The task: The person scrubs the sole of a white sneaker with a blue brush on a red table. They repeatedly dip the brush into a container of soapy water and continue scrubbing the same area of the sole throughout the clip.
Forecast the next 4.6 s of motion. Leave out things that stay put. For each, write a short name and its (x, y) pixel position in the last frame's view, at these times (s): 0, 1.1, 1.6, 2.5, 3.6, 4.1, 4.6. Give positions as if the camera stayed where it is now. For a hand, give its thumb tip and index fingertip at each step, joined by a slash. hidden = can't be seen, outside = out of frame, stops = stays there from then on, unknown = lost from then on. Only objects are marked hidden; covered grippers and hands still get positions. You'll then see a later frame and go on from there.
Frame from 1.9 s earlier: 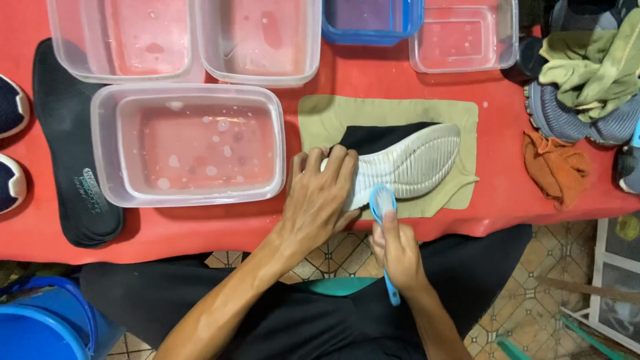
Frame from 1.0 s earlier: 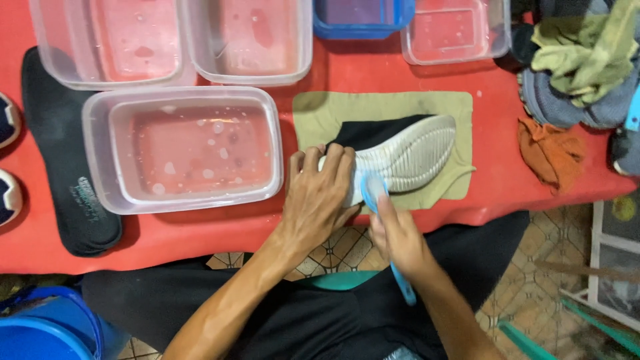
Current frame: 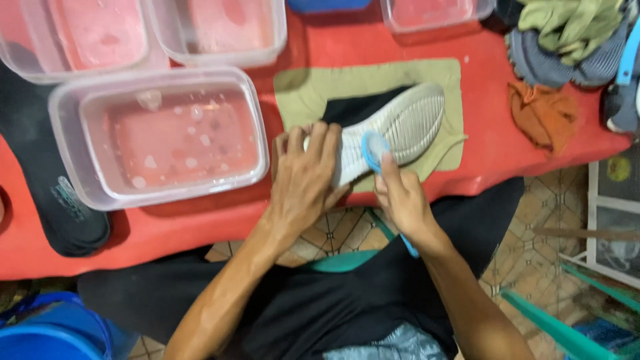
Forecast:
blue scrub brush: (389, 192) (393, 213) (385, 191) (376, 193) (384, 202) (379, 214) (394, 217)
right hand: (387, 154)/(392, 200) (393, 171)/(398, 215) (383, 142)/(388, 189) (371, 145)/(377, 194) (388, 170)/(391, 217) (379, 182)/(380, 223) (391, 183)/(396, 226)

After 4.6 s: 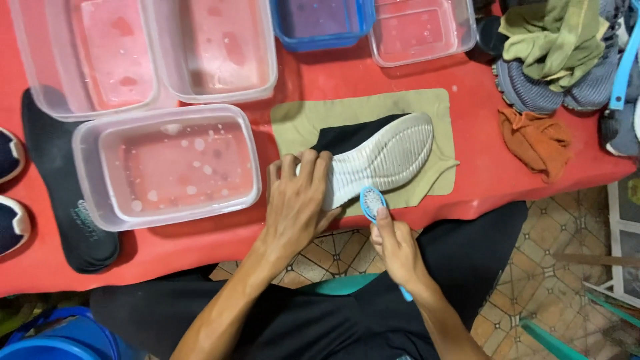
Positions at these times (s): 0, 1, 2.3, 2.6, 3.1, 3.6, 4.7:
blue scrub brush: (386, 242) (390, 229) (386, 234) (382, 239) (383, 221) (389, 230) (380, 218)
left hand: (333, 207)/(327, 156) (337, 205)/(330, 160) (346, 205)/(331, 157) stops
right hand: (384, 208)/(389, 250) (389, 187)/(394, 231) (387, 192)/(390, 234) (382, 198)/(383, 240) (379, 180)/(382, 232) (388, 190)/(393, 233) (383, 177)/(382, 223)

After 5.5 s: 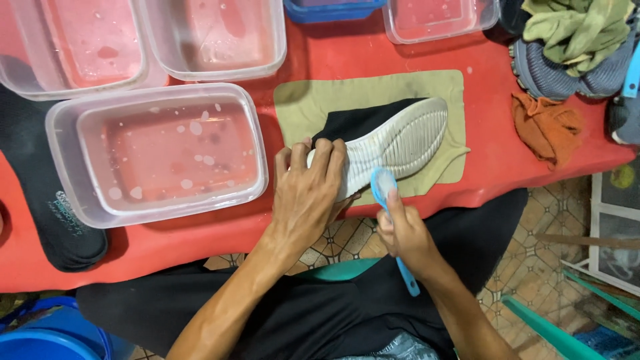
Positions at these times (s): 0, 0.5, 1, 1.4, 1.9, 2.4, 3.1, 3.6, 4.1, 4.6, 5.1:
blue scrub brush: (395, 230) (389, 217) (386, 210) (383, 208) (386, 216) (386, 234) (385, 230) (381, 221) (382, 218) (383, 239) (376, 206)
right hand: (394, 190)/(399, 236) (390, 175)/(389, 224) (388, 164)/(390, 213) (385, 163)/(384, 213) (387, 173)/(391, 220) (383, 194)/(388, 241) (383, 187)/(387, 236) (377, 176)/(383, 225) (378, 170)/(386, 220) (377, 196)/(385, 244) (368, 157)/(377, 211)

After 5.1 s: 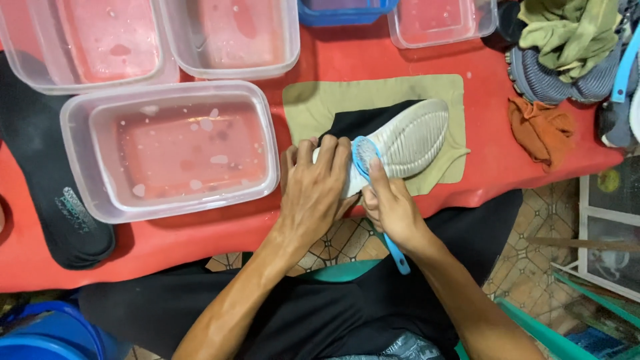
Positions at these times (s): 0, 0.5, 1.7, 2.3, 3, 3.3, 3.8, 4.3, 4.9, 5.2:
blue scrub brush: (382, 204) (390, 227) (389, 231) (382, 217) (385, 220) (383, 231) (382, 234) (381, 217) (388, 228) (390, 229)
right hand: (376, 156)/(382, 209) (383, 181)/(390, 230) (378, 185)/(389, 235) (380, 175)/(384, 223) (380, 171)/(387, 223) (379, 190)/(385, 239) (381, 202)/(381, 245) (380, 184)/(380, 232) (391, 200)/(390, 241) (390, 199)/(391, 240)

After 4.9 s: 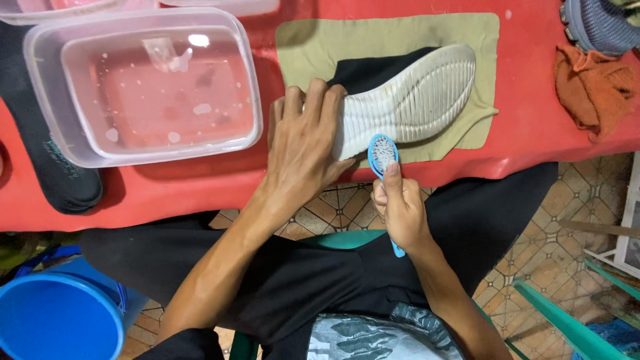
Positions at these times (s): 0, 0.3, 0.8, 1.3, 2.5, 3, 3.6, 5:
blue scrub brush: (389, 194) (391, 195) (394, 169) (398, 187) (399, 180) (395, 187) (388, 186) (384, 176)
right hand: (394, 163)/(391, 208) (393, 161)/(391, 207) (400, 132)/(396, 181) (403, 148)/(399, 197) (400, 130)/(404, 184) (395, 138)/(398, 192) (391, 139)/(391, 192) (382, 124)/(382, 184)

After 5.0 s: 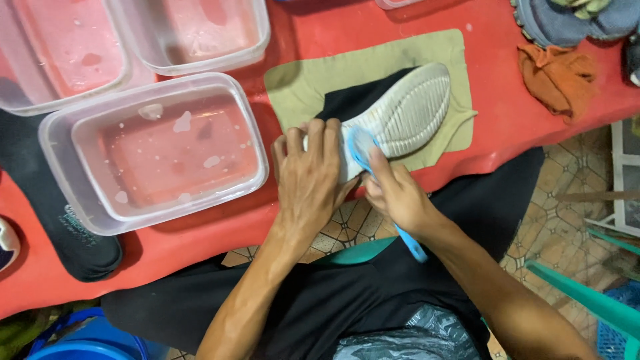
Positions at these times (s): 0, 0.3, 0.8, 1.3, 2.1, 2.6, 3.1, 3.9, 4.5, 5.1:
blue scrub brush: (387, 193) (388, 200) (391, 215) (387, 207) (387, 221) (379, 194) (387, 210) (383, 188) stops
left hand: (353, 171)/(335, 123) (355, 172)/(337, 122) (350, 180)/(336, 125) (354, 174)/(336, 123) (348, 175)/(335, 122) (350, 180)/(335, 120) (347, 174)/(333, 124) (352, 176)/(336, 126) (351, 179)/(329, 103) (354, 178)/(327, 101)
right hand: (376, 146)/(387, 201) (377, 153)/(389, 206) (373, 182)/(397, 213) (378, 161)/(388, 207) (376, 175)/(388, 221) (368, 149)/(379, 199) (378, 170)/(389, 216) (370, 137)/(382, 189) (367, 144)/(382, 199) (367, 137)/(383, 190)

